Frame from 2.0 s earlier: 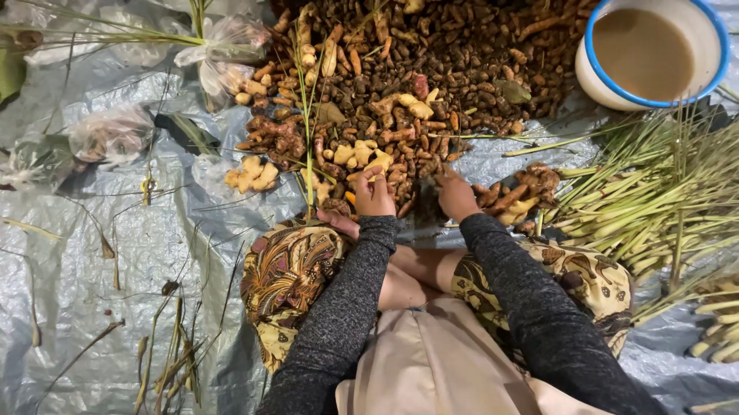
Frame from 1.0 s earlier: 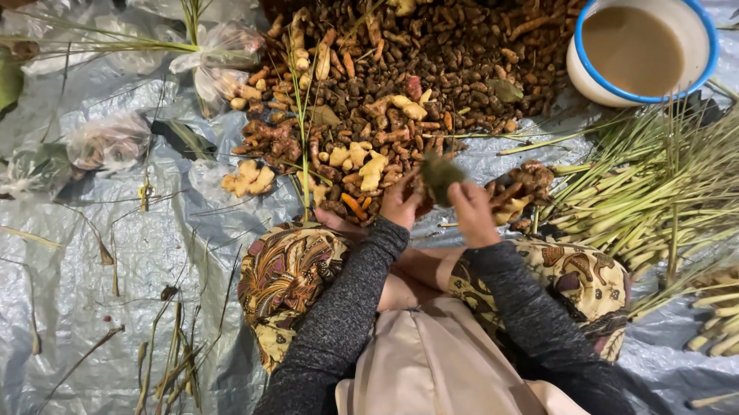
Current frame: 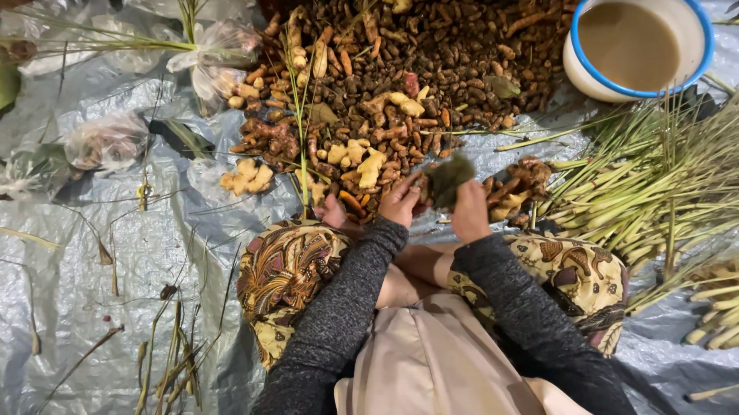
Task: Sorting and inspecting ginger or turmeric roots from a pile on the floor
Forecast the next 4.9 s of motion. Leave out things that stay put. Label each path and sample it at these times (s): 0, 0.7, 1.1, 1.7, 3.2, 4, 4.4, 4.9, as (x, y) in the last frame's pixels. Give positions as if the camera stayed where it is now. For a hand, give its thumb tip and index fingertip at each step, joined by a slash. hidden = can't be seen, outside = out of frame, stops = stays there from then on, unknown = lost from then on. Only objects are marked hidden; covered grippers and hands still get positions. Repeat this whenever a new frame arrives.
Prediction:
dark green scouring pad: (448, 181) (426, 188) (431, 185) (436, 181) (436, 185) (442, 183) (456, 181) (444, 180)
knobby brown turmeric root: (420, 189) (413, 194) (416, 195) (417, 190) (424, 193) (428, 190) (438, 193) (435, 189)
left hand: (412, 187)/(413, 173) (426, 195)/(419, 185) (421, 194)/(419, 186) (429, 195)/(422, 187) (428, 194)/(427, 186) (432, 196)/(429, 193) stops
right hand: (451, 196)/(451, 182) (437, 186)/(437, 184) (429, 187)/(431, 184) (432, 184)/(437, 191) (443, 180)/(438, 181) (443, 180)/(442, 183) (454, 182)/(458, 172) (453, 170)/(448, 182)

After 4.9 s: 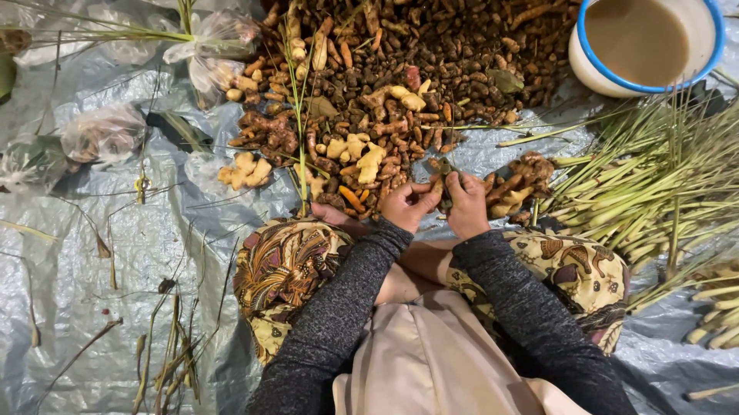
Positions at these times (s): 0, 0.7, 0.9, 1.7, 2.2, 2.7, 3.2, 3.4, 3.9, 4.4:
dark green scouring pad: (445, 176) (436, 177) (449, 173) (427, 177) (450, 179) (442, 176) (437, 184) (425, 196) (441, 172) (436, 178)
knobby brown turmeric root: (435, 186) (432, 196) (443, 193) (414, 192) (429, 190) (423, 188) (413, 187) (415, 180) (437, 194) (432, 203)
left hand: (437, 194)/(428, 186) (434, 196)/(432, 194) (438, 195)/(437, 189) (431, 190)/(431, 194) (417, 184)/(425, 197) (419, 186)/(418, 181) (418, 180)/(420, 186) (413, 179)/(416, 183) (438, 199)/(441, 202) (438, 199)/(439, 206)
right hand: (453, 166)/(449, 179) (443, 178)/(446, 187) (444, 167)/(439, 185) (435, 185)/(427, 172) (460, 165)/(450, 185) (441, 169)/(437, 189) (437, 175)/(436, 183) (428, 186)/(430, 198) (446, 175)/(445, 187) (442, 178)/(442, 187)

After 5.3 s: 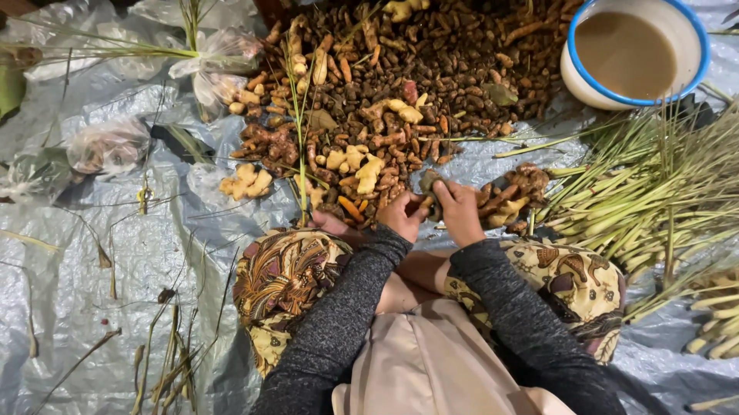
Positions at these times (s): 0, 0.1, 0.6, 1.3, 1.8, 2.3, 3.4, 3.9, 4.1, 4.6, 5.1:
dark green scouring pad: (430, 183) (432, 181) (431, 180) (459, 181) (431, 189) (432, 191) (431, 188) (421, 190) (445, 193) (476, 178) (460, 186)
left hand: (426, 207)/(420, 199) (429, 210)/(424, 201) (430, 208)/(429, 202) (418, 194)/(427, 186) (419, 194)/(417, 203) (434, 201)/(420, 199) (429, 209)/(429, 205) (420, 200)/(416, 204) (418, 194)/(415, 193) (344, 173)/(341, 164) (354, 174)/(351, 167)
right hand: (436, 184)/(434, 199) (445, 181)/(440, 194) (432, 182)/(432, 196) (453, 192)/(459, 183) (439, 191)/(437, 202) (440, 191)/(438, 201) (437, 187)/(436, 189) (425, 192)/(427, 191) (442, 196)/(445, 197) (478, 179)/(480, 169) (374, 223)/(378, 213)

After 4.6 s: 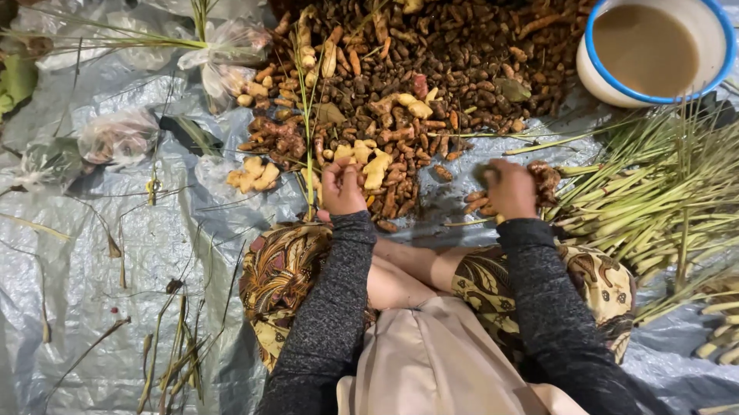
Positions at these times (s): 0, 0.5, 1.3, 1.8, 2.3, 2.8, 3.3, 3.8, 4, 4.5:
dark green scouring pad: (485, 175) (469, 183) (437, 199) (455, 187) (463, 181) (449, 190) hidden hidden hidden (414, 207)
thick orange-brown turmeric root: hidden hidden (408, 189) (441, 202) (446, 201) (431, 195) hidden hidden hidden hidden
left hand: (351, 169)/(349, 160) (361, 170)/(358, 162) (415, 194)/(413, 193) (436, 211)/(436, 189) (444, 213)/(442, 205) (432, 203)/(427, 191) (375, 174)/(377, 168) (368, 171)/(364, 162) (375, 171)/(376, 164) (415, 190)/(411, 193)
right hand: (487, 177)/(490, 166) (381, 219)/(384, 209) (447, 198)/(440, 178) (468, 172)/(459, 174) (476, 166)/(469, 175) (439, 196)/(439, 191) (496, 193)/(523, 186) (400, 202)/(398, 174) (400, 205)/(404, 190) (418, 196)/(417, 190)

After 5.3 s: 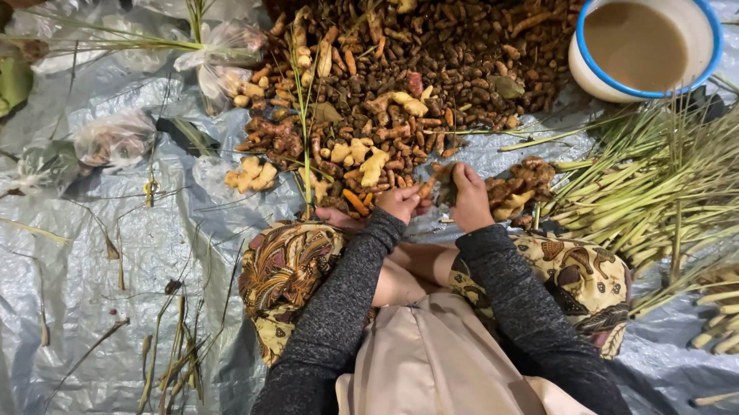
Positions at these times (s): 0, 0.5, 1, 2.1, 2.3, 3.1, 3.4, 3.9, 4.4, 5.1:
dark green scouring pad: (447, 184) (439, 181) (426, 197) hidden hidden (409, 206) (440, 182) (441, 195) (443, 189) (445, 181)
slender orange turmeric root: (426, 188) (419, 187) (408, 181) hidden hidden (527, 192) stops
small thin turmeric root: hidden hidden hidden hidden hidden hidden (412, 193) (429, 192) (401, 181) (418, 184)
left hand: (418, 196)/(421, 184) (415, 191)/(415, 183) (418, 184)/(408, 175) (400, 175)/(395, 165) (378, 172)/(376, 162) (399, 185)/(397, 179) (417, 196)/(416, 191) (423, 195)/(423, 195) (400, 182)/(398, 179) (420, 187)/(418, 183)
right hand: (443, 173)/(439, 176) (449, 170)/(427, 161) (428, 181)/(419, 177) (508, 184)/(528, 174) (496, 178)/(520, 171) (417, 218)/(412, 193) (425, 196)/(425, 168) (437, 173)/(429, 181) (413, 201)/(402, 174) (458, 164)/(438, 172)

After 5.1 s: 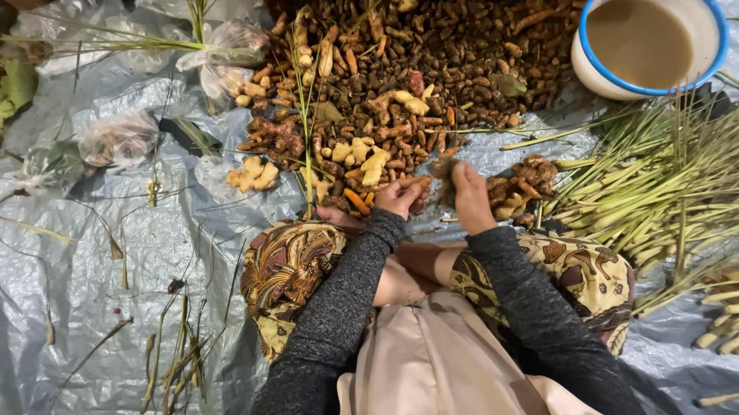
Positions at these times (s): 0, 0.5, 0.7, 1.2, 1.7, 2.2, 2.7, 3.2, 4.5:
dark green scouring pad: (445, 179) (425, 195) (425, 188) (413, 192) (470, 174) (518, 166) (433, 196) (455, 183) (448, 188)
small thin turmeric root: (418, 182) (414, 172) (402, 176) (425, 179) (452, 183) hidden hidden hidden hidden
short brown turmeric root: hidden hidden hidden hidden hidden (399, 212) (415, 193) (436, 193) (432, 193)
left hand: (420, 185)/(418, 181) (413, 182)/(406, 170) (400, 169)/(390, 171) (423, 199)/(422, 187) (419, 191)/(418, 177) (399, 209)/(391, 203) (425, 196)/(421, 195) (425, 191)/(431, 186) (438, 203)/(435, 190)
right hand: (457, 162)/(438, 170) (431, 176)/(413, 170) (420, 183)/(418, 162) (421, 187)/(412, 178) (448, 181)/(453, 178) (505, 173)/(520, 165) (441, 177)/(439, 168) (466, 167)/(458, 173) (436, 184)/(437, 179)

